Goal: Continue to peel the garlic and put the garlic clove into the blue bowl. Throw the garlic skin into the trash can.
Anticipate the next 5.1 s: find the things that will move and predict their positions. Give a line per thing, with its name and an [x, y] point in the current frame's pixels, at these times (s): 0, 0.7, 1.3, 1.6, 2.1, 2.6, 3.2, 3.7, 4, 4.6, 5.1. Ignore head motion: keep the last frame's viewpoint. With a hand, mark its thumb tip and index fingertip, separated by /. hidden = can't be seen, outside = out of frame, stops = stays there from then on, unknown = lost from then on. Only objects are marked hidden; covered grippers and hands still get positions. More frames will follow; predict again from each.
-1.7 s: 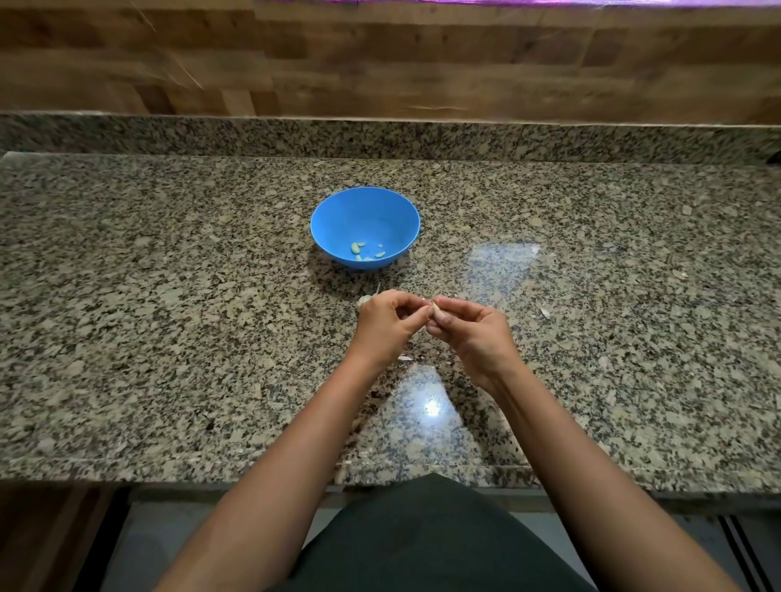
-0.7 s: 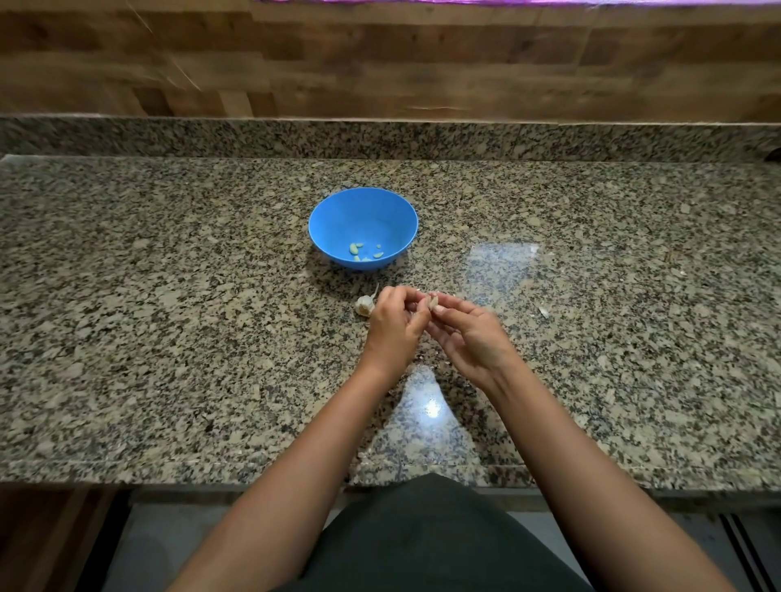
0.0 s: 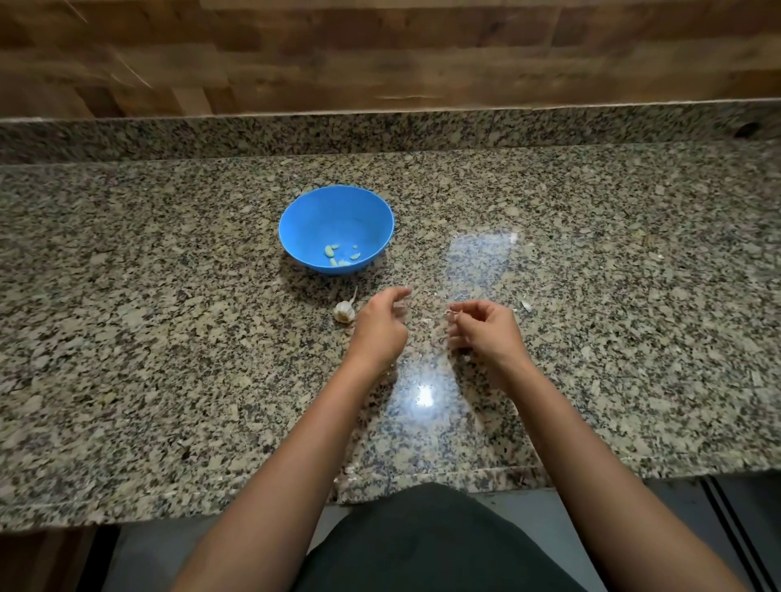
garlic clove: [450, 314] [433, 273] [440, 283] [440, 283] [440, 283] [440, 283] [440, 283] hidden hidden hidden hidden
bits of garlic skin: hidden hidden [420, 320] [413, 326] [401, 336] [453, 344] [206, 463] outside outside hidden hidden
left hand: [392, 324]/[409, 284] [408, 293]/[413, 268] [423, 320]/[418, 312] [417, 320]/[412, 293] [402, 349]/[383, 310] [399, 356]/[402, 335] [212, 462]/[208, 447] outside outside outside outside
right hand: [455, 321]/[448, 314] [438, 276]/[425, 263] [468, 322]/[499, 289] [432, 329]/[460, 291] [410, 349]/[399, 324] [465, 348]/[452, 338] [266, 454]/[249, 457] outside outside unknown

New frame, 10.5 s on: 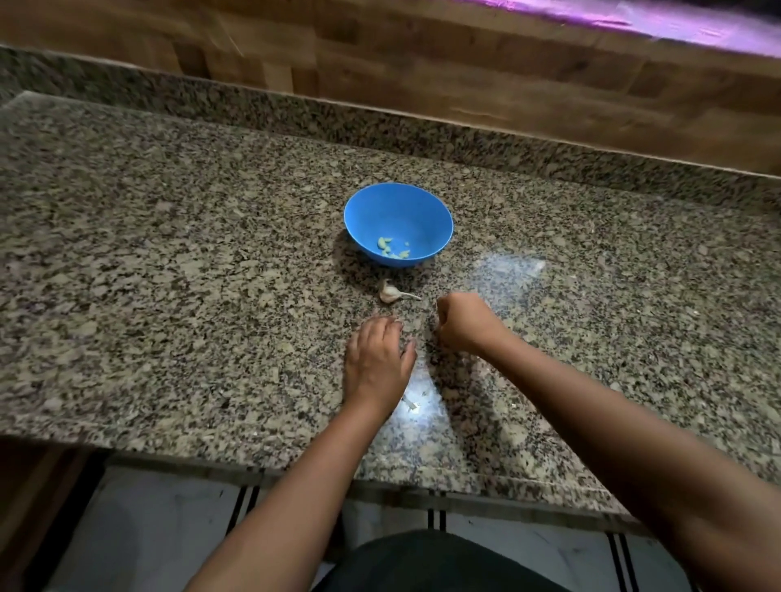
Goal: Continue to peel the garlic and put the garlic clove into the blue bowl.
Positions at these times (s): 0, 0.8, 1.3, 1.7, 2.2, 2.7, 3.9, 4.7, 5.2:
garlic clove: hidden hidden [438, 347] [435, 339] [433, 334] [451, 313] [451, 332] [453, 344] [452, 339]
left hand: [412, 339]/[396, 321] [427, 349]/[402, 307] [426, 348]/[403, 308] [425, 348]/[402, 308] [427, 329]/[426, 327] [447, 306]/[445, 321] [448, 321]/[449, 340] [437, 352]/[430, 350] [443, 336]/[448, 343]
right hand: [452, 323]/[443, 327] [442, 336]/[438, 338] [437, 339]/[438, 339] [436, 331]/[433, 330] [441, 335]/[432, 332] [451, 319]/[447, 330] [458, 341]/[447, 351] [457, 352]/[450, 362] [464, 347]/[456, 356]

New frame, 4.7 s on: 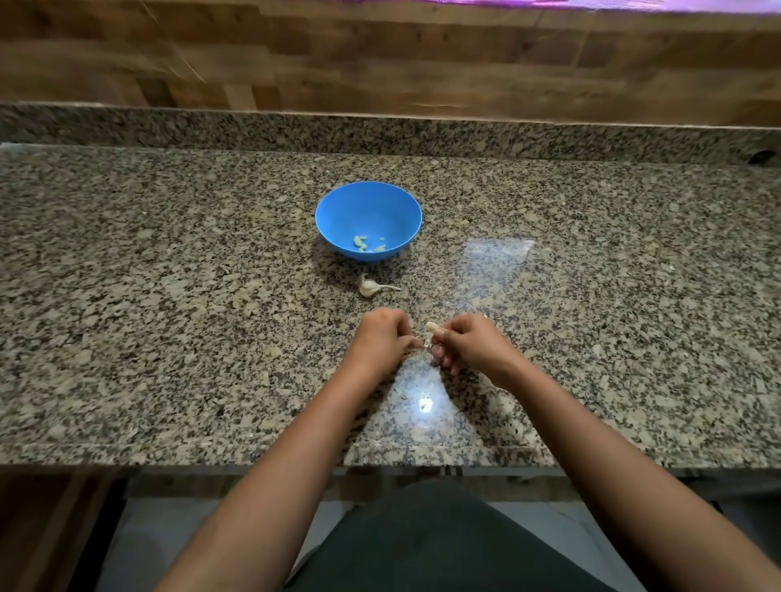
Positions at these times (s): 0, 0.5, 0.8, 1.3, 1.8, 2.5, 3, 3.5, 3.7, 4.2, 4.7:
left hand: [419, 337]/[412, 335] [422, 320]/[427, 326] [424, 321]/[427, 329] [425, 318]/[429, 330] [427, 317]/[429, 327] [421, 331]/[426, 340] [421, 329]/[429, 340] [421, 332]/[419, 341] [425, 336]/[419, 330] [424, 333]/[416, 322] [430, 324]/[429, 319]
right hand: [437, 333]/[432, 344] [443, 328]/[436, 338] [442, 334]/[437, 340] [437, 325]/[433, 337] [434, 323]/[432, 340] [426, 332]/[432, 346] [429, 329]/[435, 346] [443, 333]/[443, 341] [441, 341]/[438, 340] [451, 341]/[436, 334] [432, 322]/[429, 322]

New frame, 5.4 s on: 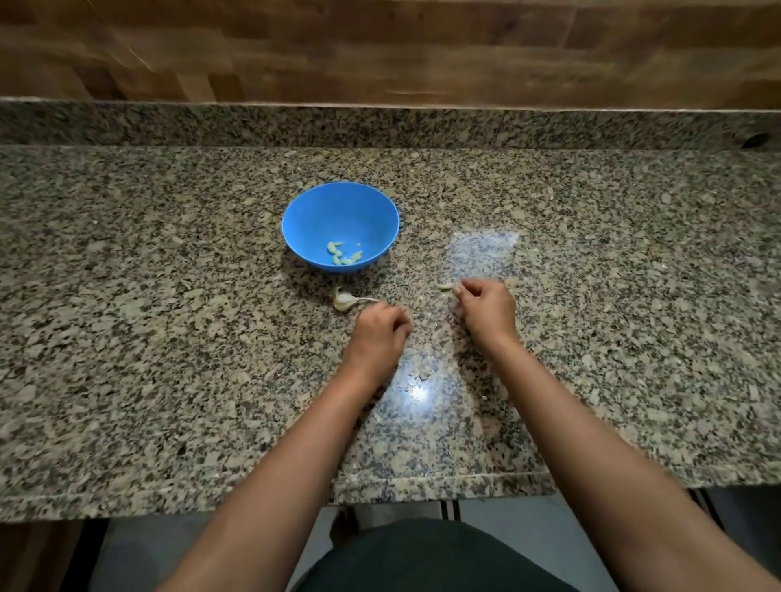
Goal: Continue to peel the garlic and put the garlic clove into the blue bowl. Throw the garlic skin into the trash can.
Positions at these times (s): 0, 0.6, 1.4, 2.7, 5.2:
bits of garlic skin: hidden hidden [445, 357] [484, 393] hidden
left hand: [410, 321]/[409, 320] [373, 341]/[377, 315] [422, 352]/[416, 314] [457, 396]/[458, 388] outside
right hand: [458, 289]/[458, 283] [387, 360]/[396, 312] [457, 359]/[444, 349] [486, 395]/[479, 385] outside

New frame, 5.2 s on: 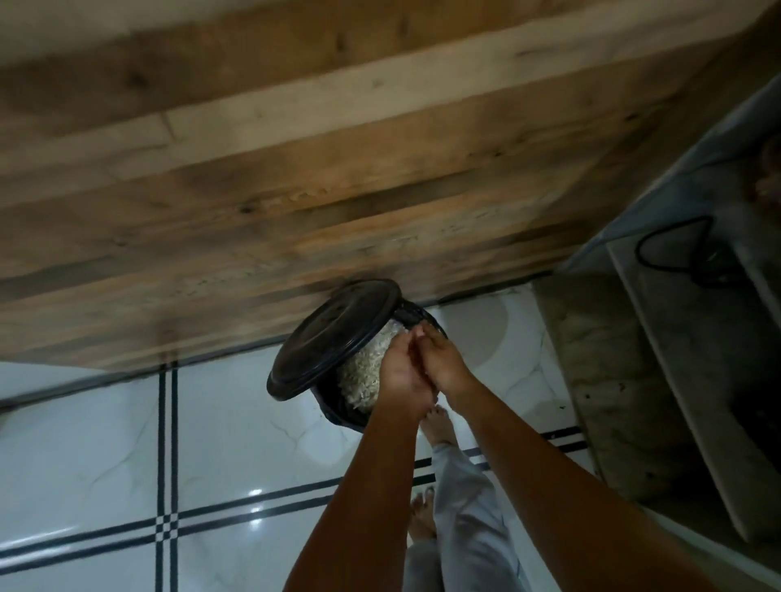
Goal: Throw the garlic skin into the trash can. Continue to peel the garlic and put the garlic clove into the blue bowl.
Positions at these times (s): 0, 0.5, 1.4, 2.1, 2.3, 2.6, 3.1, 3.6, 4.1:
left hand: [417, 327]/[434, 328] outside unknown

